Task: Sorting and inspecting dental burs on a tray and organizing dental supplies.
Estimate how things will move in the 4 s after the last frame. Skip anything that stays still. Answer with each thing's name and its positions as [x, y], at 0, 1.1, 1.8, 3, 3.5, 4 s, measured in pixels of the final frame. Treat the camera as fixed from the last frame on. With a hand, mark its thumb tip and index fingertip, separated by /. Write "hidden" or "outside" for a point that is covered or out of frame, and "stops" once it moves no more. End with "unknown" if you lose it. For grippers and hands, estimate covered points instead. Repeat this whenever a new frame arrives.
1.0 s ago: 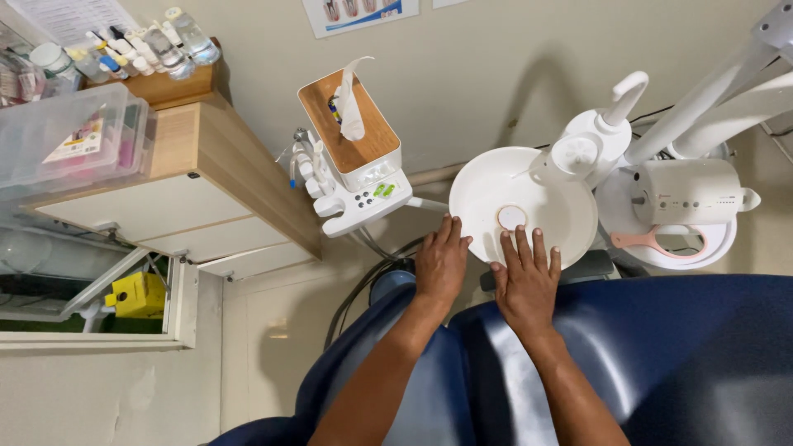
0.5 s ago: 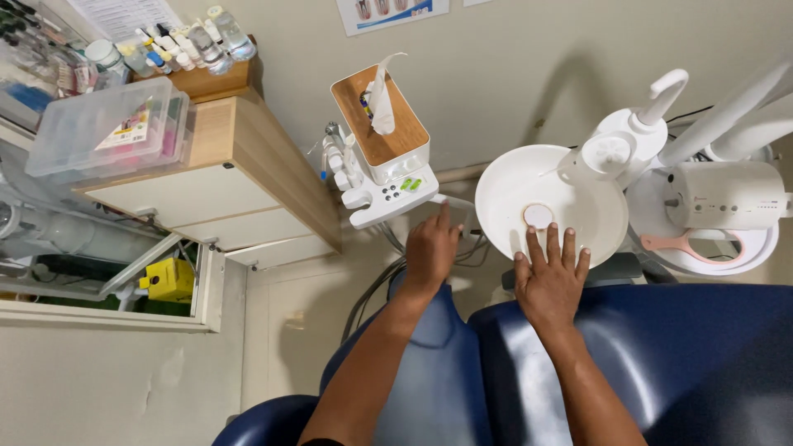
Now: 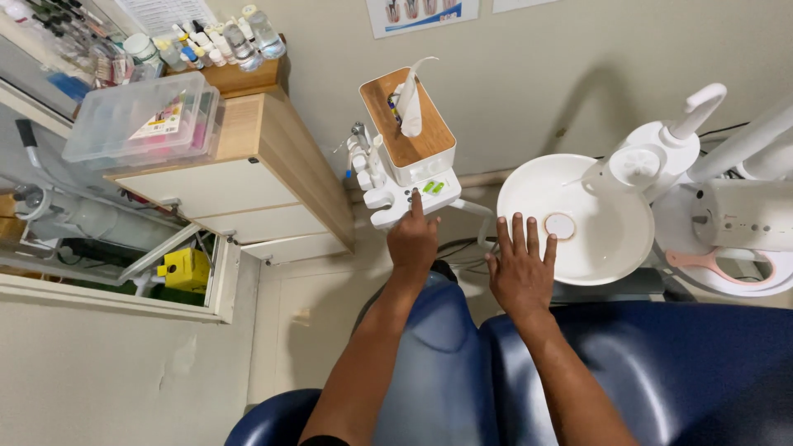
left hand: [437, 221]/[414, 191] [437, 232]/[410, 194] [517, 257]/[497, 220] [487, 284]/[505, 252] outside/[568, 415] outside
right hand: [488, 257]/[503, 220] [488, 262]/[500, 223] [507, 292]/[518, 247] [505, 329]/[521, 287] outside outside

